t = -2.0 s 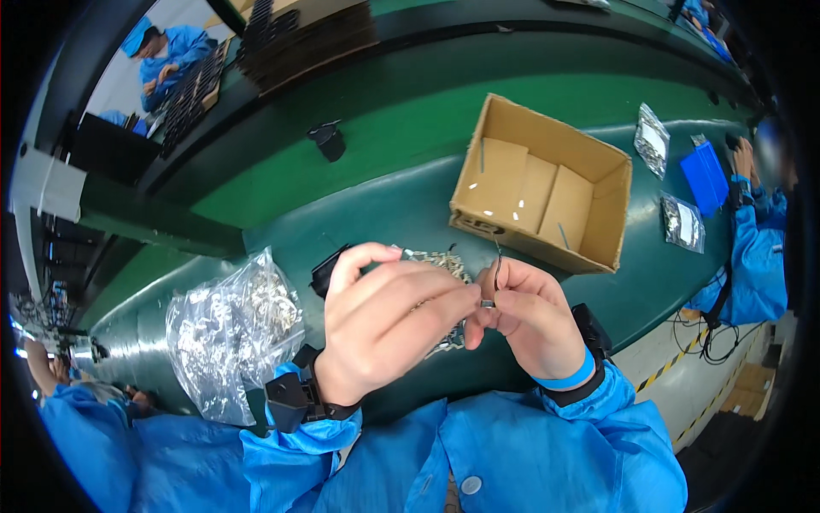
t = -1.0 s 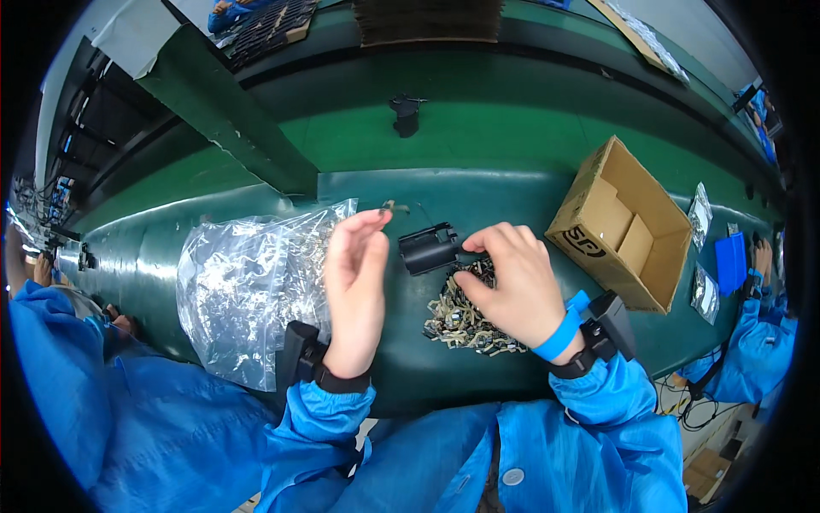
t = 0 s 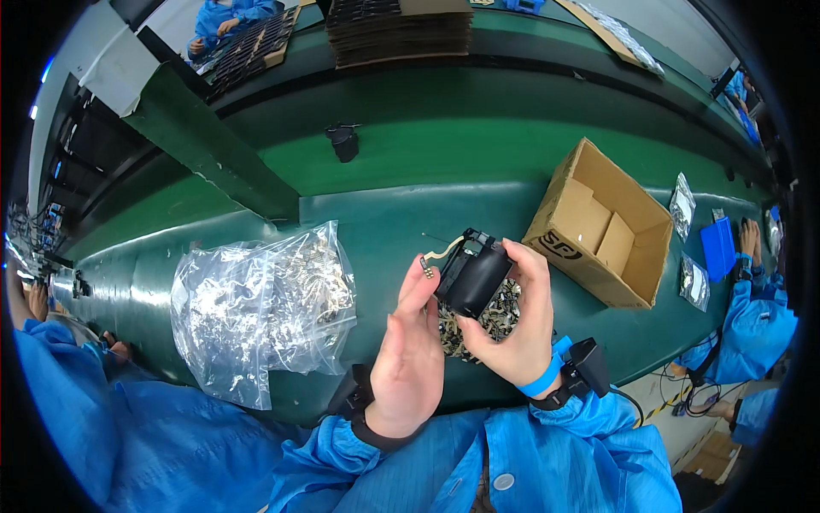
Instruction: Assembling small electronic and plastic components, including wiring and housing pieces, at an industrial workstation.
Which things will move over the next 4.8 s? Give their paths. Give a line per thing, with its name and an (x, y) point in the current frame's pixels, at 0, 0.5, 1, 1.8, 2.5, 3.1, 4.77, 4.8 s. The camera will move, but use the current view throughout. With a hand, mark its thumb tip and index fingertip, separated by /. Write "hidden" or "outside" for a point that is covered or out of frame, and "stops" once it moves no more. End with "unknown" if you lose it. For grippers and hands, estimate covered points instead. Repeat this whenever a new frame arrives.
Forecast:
black plastic housing: (473, 273) (481, 283) (484, 279) (468, 297) (459, 294) (444, 292) (455, 299) (455, 299)
cream and black wire with metal spring contact: (441, 253) (455, 256) (458, 257) (446, 273) (442, 275) (423, 283) (462, 266) (462, 266)
left hand: (383, 318)/(423, 267) (403, 318)/(445, 268) (409, 323)/(445, 271) (390, 328)/(434, 295) (418, 340)/(434, 296) (426, 306)/(402, 308) (429, 328)/(440, 284) (431, 330)/(443, 286)
right hand: (469, 315)/(509, 241) (470, 325)/(512, 250) (471, 322)/(518, 247) (463, 348)/(495, 265) (456, 338)/(487, 264) (446, 334)/(477, 276) (445, 343)/(484, 272) (446, 342)/(485, 271)

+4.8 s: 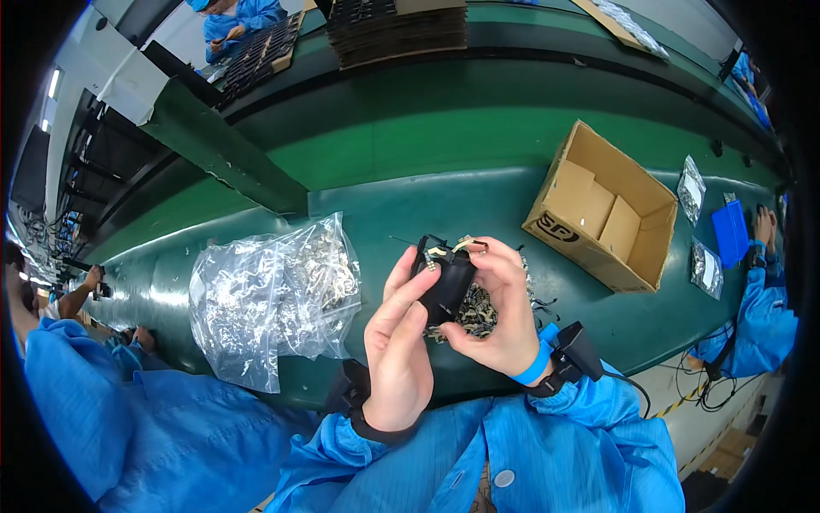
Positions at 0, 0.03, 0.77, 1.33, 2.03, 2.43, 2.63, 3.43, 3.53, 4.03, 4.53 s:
black plastic housing: (445, 280) (445, 280) (446, 277) (445, 271) (446, 273) (439, 286) (434, 291) (434, 306) (431, 302) (433, 299) (440, 301)
cream and black wire with metal spring contact: (452, 249) (453, 249) (448, 250) (453, 246) (462, 249) (449, 268) (446, 274) (458, 302) (457, 302) (453, 304) hidden
left hand: (419, 308)/(431, 266) (422, 310)/(434, 267) (430, 323)/(439, 274) (391, 336)/(436, 273) (412, 314)/(436, 279) (422, 293)/(417, 279) (421, 286)/(417, 281) (435, 298)/(429, 303) (435, 298)/(429, 305) (432, 300)/(425, 304) (419, 309)/(417, 303)
right hand: (442, 326)/(474, 254) (442, 325)/(475, 253) (452, 320)/(473, 254) (450, 314)/(469, 253) (454, 315)/(471, 257) (443, 330)/(460, 271) (438, 339)/(457, 279) (452, 316)/(457, 288) (450, 317)/(455, 290) (449, 324)/(457, 297) (456, 323)/(460, 311)

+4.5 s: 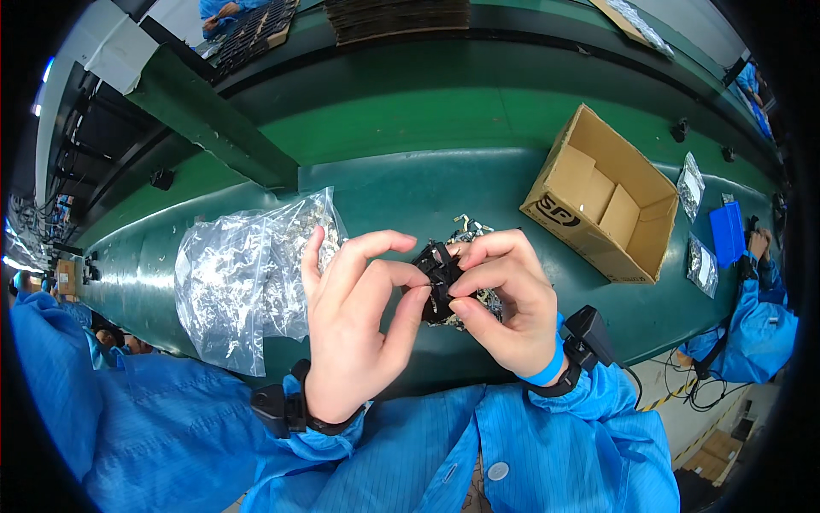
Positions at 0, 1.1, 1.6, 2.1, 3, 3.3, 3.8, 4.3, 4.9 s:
black plastic housing: (437, 280) (446, 296) (453, 298) (409, 123) (358, 106) stops
left hand: (412, 289)/(411, 282) (420, 298)/(433, 286) (430, 311)/(429, 290) (381, 132)/(378, 122) (339, 123)/(318, 113) (446, 61)/(441, 56) (551, 48)/(541, 54) (447, 337)/(438, 322) (379, 476)/(376, 468)
right hand: (452, 305)/(456, 292) (459, 310)/(456, 274) (453, 329)/(481, 264) (500, 278)/(541, 208) (506, 284)/(511, 261) (484, 294)/(494, 274) (545, 312)/(555, 303) (561, 445)/(565, 429) (559, 417)/(559, 400)

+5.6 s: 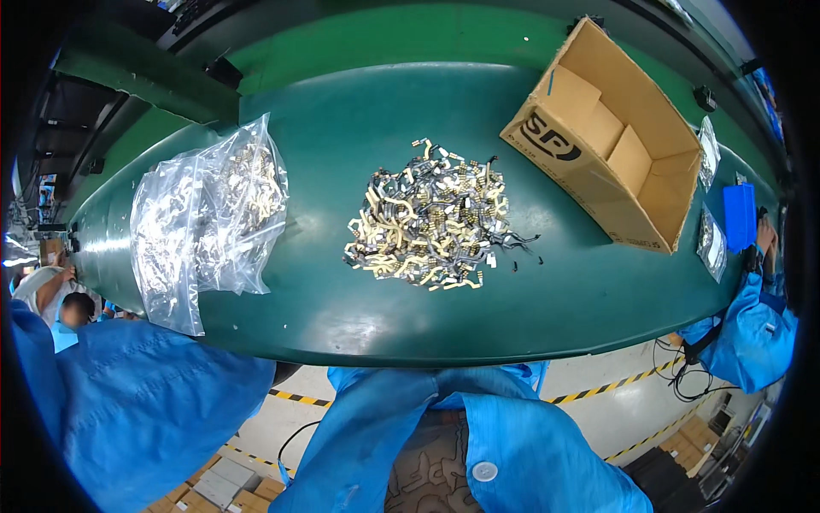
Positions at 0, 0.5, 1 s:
left hand: (339, 436)/(336, 430) (329, 429)/(326, 424) (323, 423)/(333, 427)
right hand: (537, 421)/(538, 405) (533, 432)/(533, 419) (595, 408)/(577, 416)

